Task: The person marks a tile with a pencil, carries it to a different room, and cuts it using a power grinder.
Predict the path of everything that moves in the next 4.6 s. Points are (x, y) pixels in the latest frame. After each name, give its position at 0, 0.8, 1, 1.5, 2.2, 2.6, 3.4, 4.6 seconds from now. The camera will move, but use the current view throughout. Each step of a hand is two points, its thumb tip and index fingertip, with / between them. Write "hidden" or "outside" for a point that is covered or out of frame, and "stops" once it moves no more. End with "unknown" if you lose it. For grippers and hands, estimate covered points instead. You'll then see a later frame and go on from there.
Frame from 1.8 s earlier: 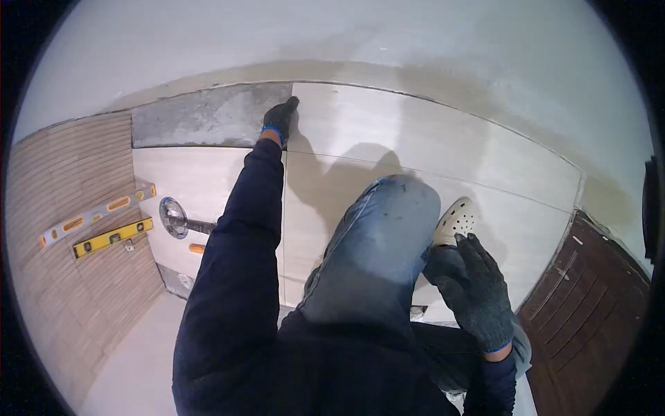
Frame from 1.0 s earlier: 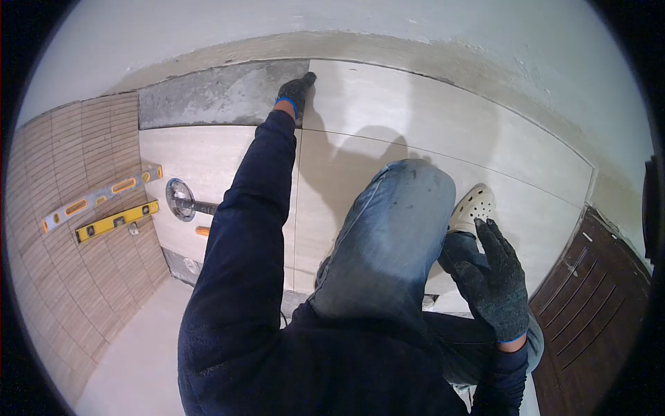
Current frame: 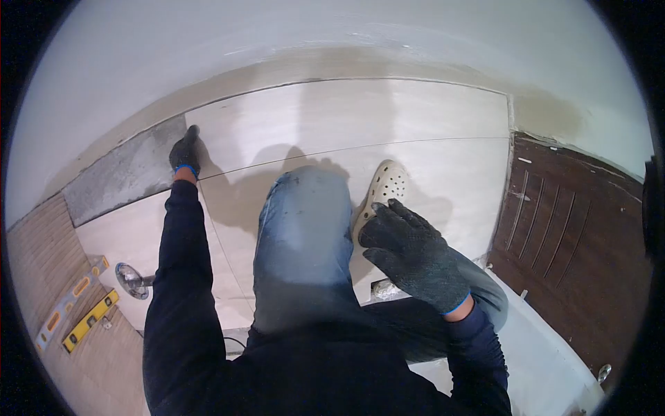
left hand: (193, 127)/(193, 141) (198, 133)/(191, 136) (196, 140)/(194, 138) (190, 133)/(195, 140) (190, 135)/(195, 140) (192, 140)/(192, 134) (191, 146)/(192, 131) (192, 129)/(196, 142)
right hand: (375, 255)/(382, 229) (371, 258)/(378, 227) (373, 258)/(380, 215) (377, 259)/(385, 216) (375, 243)/(375, 226) (372, 234)/(364, 227) (357, 233)/(351, 221) (439, 162)/(440, 142)

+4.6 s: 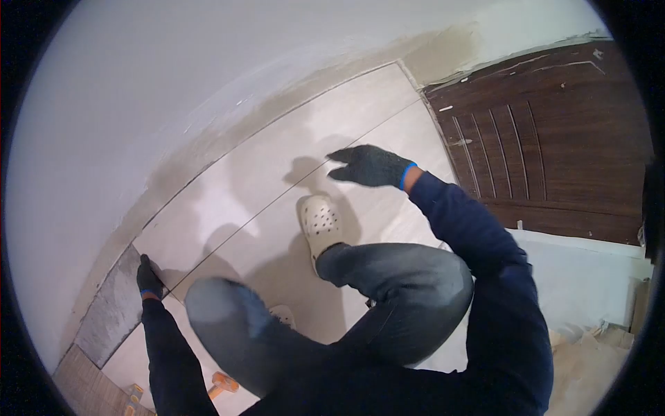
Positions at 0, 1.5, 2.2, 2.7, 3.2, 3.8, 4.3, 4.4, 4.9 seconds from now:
orange pencil: hidden hidden hidden hidden hidden hidden (465, 32) (368, 98) (302, 197)
left hand: (143, 253)/(152, 262) (140, 254)/(150, 264) (143, 254)/(151, 260) (146, 250)/(149, 268) (151, 269)/(143, 265) (158, 260)/(148, 258) (163, 264)/(145, 260) stops
right hand: (334, 178)/(331, 157) (329, 148)/(353, 127) (330, 148)/(354, 127) (372, 185)/(394, 173) (544, 260)/(556, 246) unknown

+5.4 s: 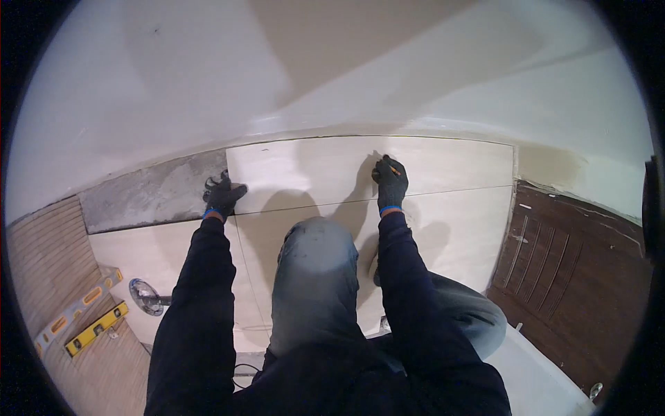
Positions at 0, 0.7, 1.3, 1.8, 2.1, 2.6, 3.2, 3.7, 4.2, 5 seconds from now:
orange pencil: (393, 168) (314, 150) (325, 156) (377, 209) (380, 211) (379, 205) (372, 203) (380, 205) (387, 204) (431, 186)
left hand: (247, 190)/(225, 170) (241, 183)/(223, 170) (243, 187)/(225, 170) (235, 182)/(229, 189) (231, 176)/(229, 188) (231, 179)/(231, 189) (233, 183)/(231, 186) stops
right hand: (384, 160)/(383, 157) (315, 150)/(316, 142) (326, 159)/(328, 149) (395, 200)/(382, 198) (395, 201)/(383, 199) (397, 201)/(385, 197) (379, 204)/(382, 191) (395, 198)/(385, 192) (404, 194)/(393, 195) (427, 179)/(430, 178)

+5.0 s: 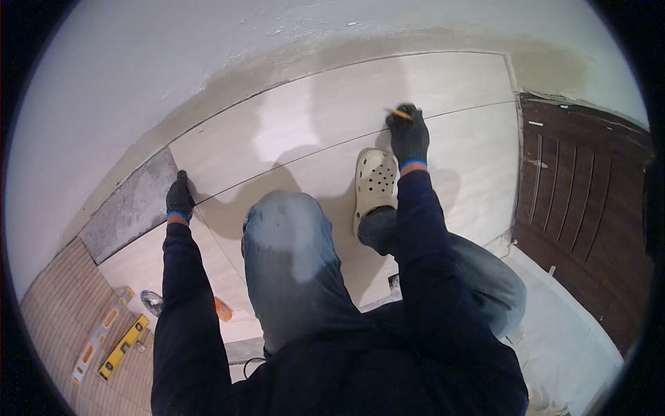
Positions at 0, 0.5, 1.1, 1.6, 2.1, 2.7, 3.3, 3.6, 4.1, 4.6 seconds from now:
orange pencil: (401, 114) (414, 135) (383, 155) (458, 246) (526, 238) (524, 239) (527, 235) (531, 219) stops
left hand: (187, 174)/(188, 181) (189, 184)/(185, 172) (187, 185)/(184, 174) (184, 170)/(190, 181) (192, 182)/(187, 163) (189, 166)/(199, 178) (192, 168)/(196, 183) (190, 169)/(198, 182) (183, 178)/(190, 178) (182, 181)/(188, 183)
right hand: (394, 107)/(398, 104) (410, 132)/(411, 127) (388, 151)/(386, 137) (450, 260)/(448, 237) (526, 241)/(533, 224) (539, 220)/(527, 210) (539, 217)/(528, 207) (546, 201)/(533, 189) (544, 190)/(530, 182) (544, 200)/(527, 189)

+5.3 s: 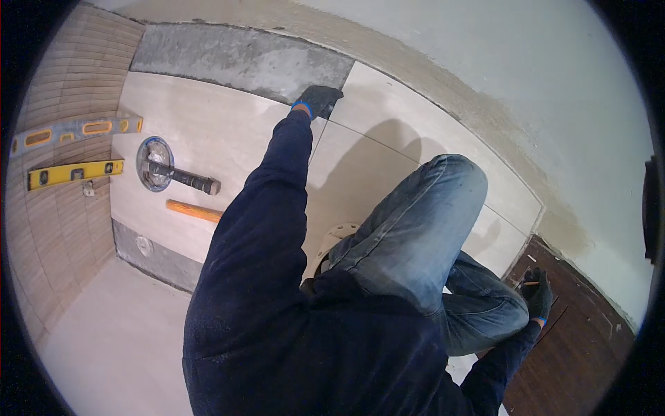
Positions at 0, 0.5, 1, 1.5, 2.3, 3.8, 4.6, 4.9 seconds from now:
orange pencil: (531, 283) (533, 280) (537, 270) (536, 272) hidden (523, 238) (529, 233) (531, 231)
right hand: (546, 272)/(537, 269) (546, 271)/(539, 266) (550, 261)/(544, 254) (549, 261)/(543, 255) (493, 312)/(500, 306) (529, 241)/(525, 233) (531, 230)/(531, 230) (530, 230)/(530, 233)

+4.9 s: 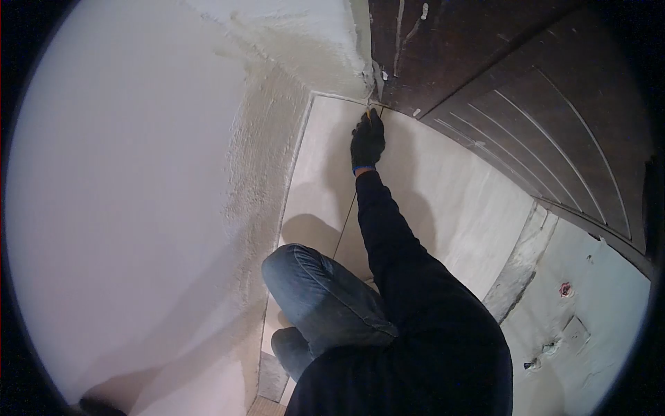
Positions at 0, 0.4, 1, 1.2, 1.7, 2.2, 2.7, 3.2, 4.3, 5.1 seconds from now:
orange pencil: (367, 113) (368, 112) (369, 110) (369, 110) (366, 110) (355, 107) (344, 104) (336, 102) (358, 107) (375, 110)
right hand: (365, 119)/(371, 110) (365, 119)/(371, 109) (366, 118)/(371, 107) (365, 118)/(371, 107) (364, 116)/(368, 108) (355, 113)/(358, 105) (344, 108)/(347, 104) (338, 106)/(341, 102) (354, 114)/(356, 108) (380, 114)/(377, 108)

